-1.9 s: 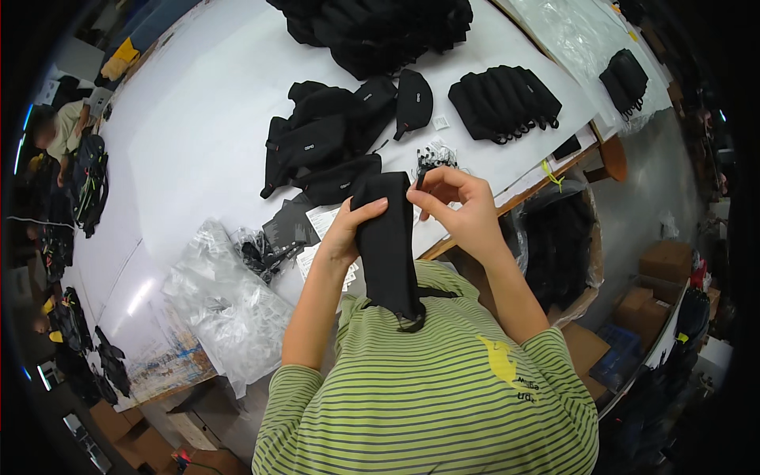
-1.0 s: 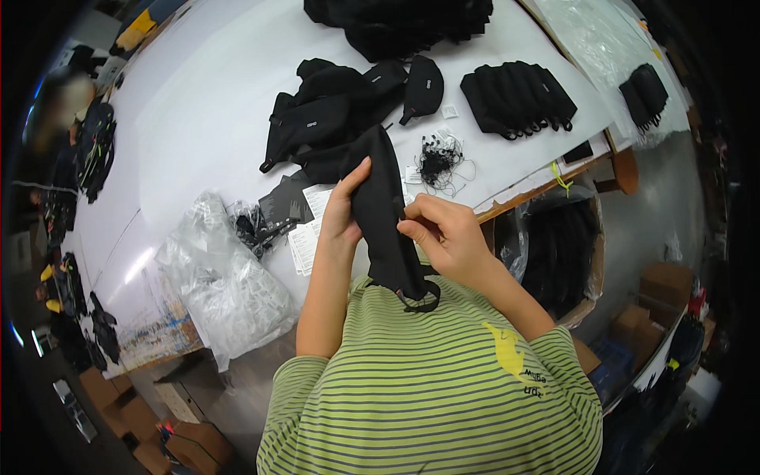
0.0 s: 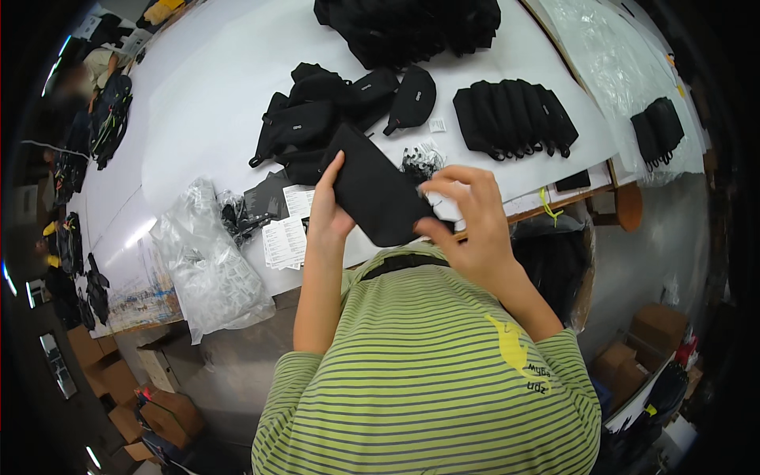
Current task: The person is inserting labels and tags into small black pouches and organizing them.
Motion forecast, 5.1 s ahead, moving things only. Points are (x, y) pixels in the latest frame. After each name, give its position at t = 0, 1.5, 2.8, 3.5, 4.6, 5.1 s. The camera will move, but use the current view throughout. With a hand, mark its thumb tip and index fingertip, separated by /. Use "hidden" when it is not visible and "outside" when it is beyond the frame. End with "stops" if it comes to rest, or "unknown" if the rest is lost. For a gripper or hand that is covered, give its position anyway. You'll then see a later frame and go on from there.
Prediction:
black zip pouch: (378, 190) (556, 112) (552, 118) stops
bunch of black pouches: hidden hidden (551, 268) (553, 259) (523, 104) (319, 109)
left hand: (342, 154)/(361, 154) (350, 261)/(363, 262) (555, 235)/(525, 236) (547, 261)/(538, 267) (505, 141)/(506, 137) (301, 117)/(323, 123)
right hand: (417, 235)/(417, 210) (565, 148)/(574, 132) (566, 301)/(567, 313) (550, 281)/(544, 287) (537, 184)/(553, 172) (331, 111)/(354, 75)

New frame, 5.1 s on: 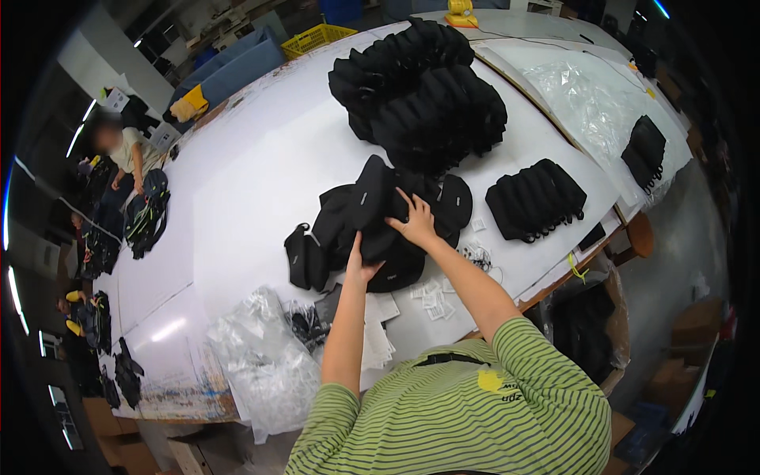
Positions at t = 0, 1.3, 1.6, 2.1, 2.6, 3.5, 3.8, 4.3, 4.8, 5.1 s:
black and white hang tag: hidden (355, 340) (335, 354) (341, 347) (342, 343) (440, 303) (477, 300) (480, 301) (486, 303) (488, 321)
black tag string: hidden (482, 274) (492, 274) (484, 279) (484, 275) (489, 274) (488, 280) (491, 283) (491, 291) (487, 298)
left hand: (359, 227)/(375, 232) (361, 335)/(346, 332) (327, 349)/(303, 357) (333, 341)/(317, 342) (344, 340)/(318, 342) (459, 299)/(437, 287) (485, 290)/(478, 289) (486, 295)/(481, 291) (482, 299)/(483, 294) (484, 301)/(484, 301)
right hand: (386, 220)/(400, 186) (489, 281)/(493, 278) (500, 275)/(502, 270) (492, 277)/(494, 277) (490, 279)/(493, 275) (493, 275)/(492, 275) (494, 285)/(495, 283) (496, 286)/(496, 282) (497, 290)/(497, 287) (494, 302)/(494, 296)

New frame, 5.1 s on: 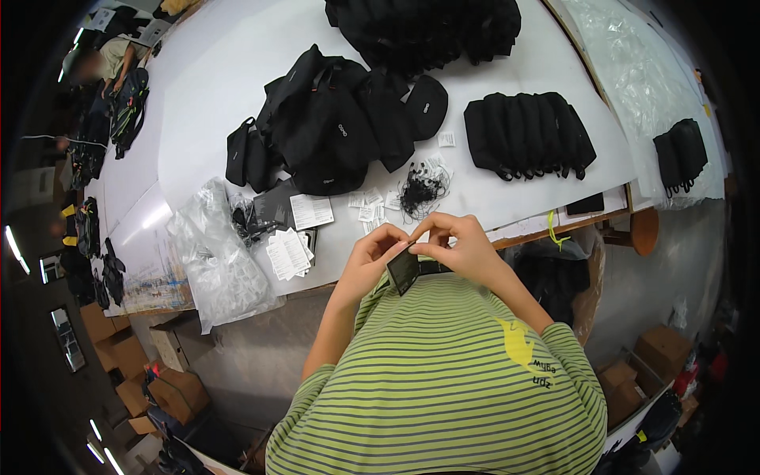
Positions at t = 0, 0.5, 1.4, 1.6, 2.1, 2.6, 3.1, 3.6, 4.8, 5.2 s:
black and white hang tag: (403, 270) (399, 260) (422, 187) (435, 190) (460, 199) (462, 196) (451, 212) hidden (472, 186) (499, 192)
black tag string: (410, 242) (407, 232) (437, 189) (450, 192) (442, 180) (428, 215) (458, 195) (460, 208) (469, 224) (463, 229)
black zip pouch: hidden (326, 97) (323, 97) (326, 90) (427, 183) (434, 220) (444, 193) (467, 188) hidden (489, 190)
left hand: (405, 244)/(408, 244) (404, 232)/(405, 233) (345, 84)/(327, 76) (338, 80)/(326, 75) (407, 189)/(417, 180) (418, 218)/(418, 214) (412, 202)/(416, 203) (451, 210)/(452, 214) (468, 222)/(466, 223) (455, 230)/(445, 212)
right hand: (415, 251)/(419, 242) (412, 241)/(417, 230) (438, 189)/(437, 196) (451, 192)/(449, 198) (446, 186)/(444, 187) (436, 220)/(435, 213) (473, 199)/(472, 195) (469, 205)/(467, 198) (473, 222)/(470, 215) (479, 228)/(475, 221)

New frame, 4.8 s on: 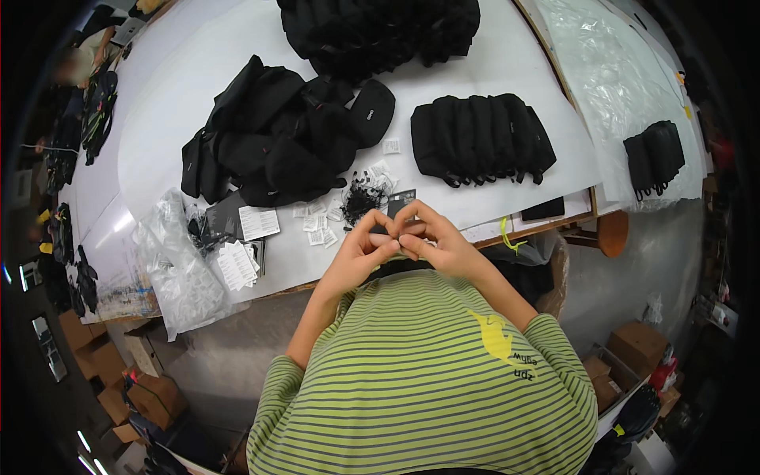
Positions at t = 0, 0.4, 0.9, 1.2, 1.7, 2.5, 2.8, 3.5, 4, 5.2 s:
black and white hang tag: (401, 202) (433, 206) (448, 217) (460, 196) (425, 195) (452, 202) (435, 213) (405, 232) (475, 191) hidden
black tag string: (398, 241) (393, 245) (408, 277) (428, 269) (400, 280) (479, 224) hidden hidden hidden hidden
black zip pouch: hidden (403, 212) (455, 205) (467, 233) (438, 223) (397, 251) (382, 275) (349, 245) (382, 270) (369, 277)
left hand: (396, 240)/(396, 240) (389, 244)/(379, 226) (414, 242)/(413, 234) (391, 269)/(398, 275) (358, 267)/(353, 264) (383, 259)/(376, 253) (361, 283)/(356, 271) (330, 256)/(327, 244) (363, 280)/(357, 261) (352, 283)/(349, 270)
right hand: (401, 239)/(398, 232) (404, 248)/(402, 239) (410, 275)/(397, 270) (432, 265)/(407, 261) (405, 274)/(359, 269) (493, 225)/(483, 187) (429, 270)/(416, 227) (403, 245)/(409, 231) (487, 194)/(471, 196) (359, 266)/(375, 253)

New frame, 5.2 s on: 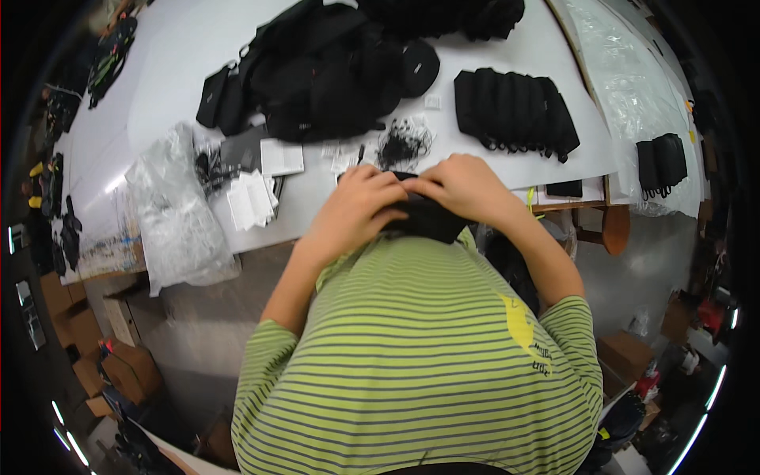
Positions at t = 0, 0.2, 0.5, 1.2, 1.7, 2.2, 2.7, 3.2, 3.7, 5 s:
black zip pouch: (422, 211) (413, 210) (425, 191) (415, 183) (373, 159) (415, 180) (377, 145) (445, 183) (430, 169) (426, 223)
small white sachet: hidden (340, 164) (343, 166) (415, 185) hidden hidden hidden hidden hidden hidden
left hand: (402, 216)/(402, 199) (390, 188)/(387, 180) (347, 175)/(343, 161) (400, 183)/(396, 167) (364, 147)/(353, 129) (418, 160)/(412, 144) (348, 109)/(371, 114) (534, 380)/(510, 371) (531, 365)/(512, 355) (385, 230)/(391, 198)
right hand: (412, 198)/(427, 190) (422, 212)/(429, 197) (450, 201)/(455, 190) (424, 205)/(425, 196) (439, 158)/(432, 161) (440, 109)/(432, 99) (424, 186)/(428, 181) (475, 184)/(479, 186) (479, 183)/(479, 184) (463, 218)/(464, 204)

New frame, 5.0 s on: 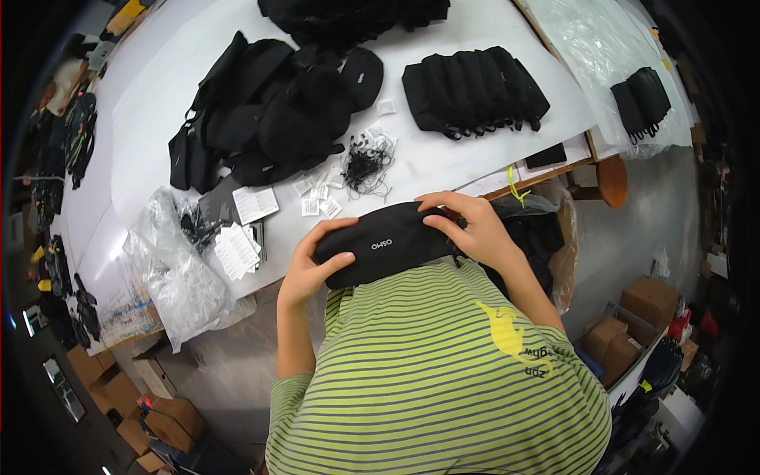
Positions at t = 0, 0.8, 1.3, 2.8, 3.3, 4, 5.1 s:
black zip pouch: (387, 243) (528, 51) (498, 80) stops
black and white hang tag: (235, 251) (235, 251) (235, 251) (229, 231) (338, 205) (359, 244) (378, 176)
black tag string: hidden hidden hidden (390, 117) (354, 181) (363, 218) (392, 177)
left hand: (353, 258)/(353, 225) (327, 194)/(333, 180) (319, 199)/(323, 192) (244, 230)/(213, 220) (340, 202)/(329, 183) (342, 236)/(343, 224) (334, 163)/(331, 151)
right hand: (428, 226)/(426, 211) (526, 85)/(541, 76) (490, 103)/(494, 83) (398, 118)/(399, 117) (362, 184)/(363, 182) (368, 220)/(371, 213) (392, 180)/(391, 179)

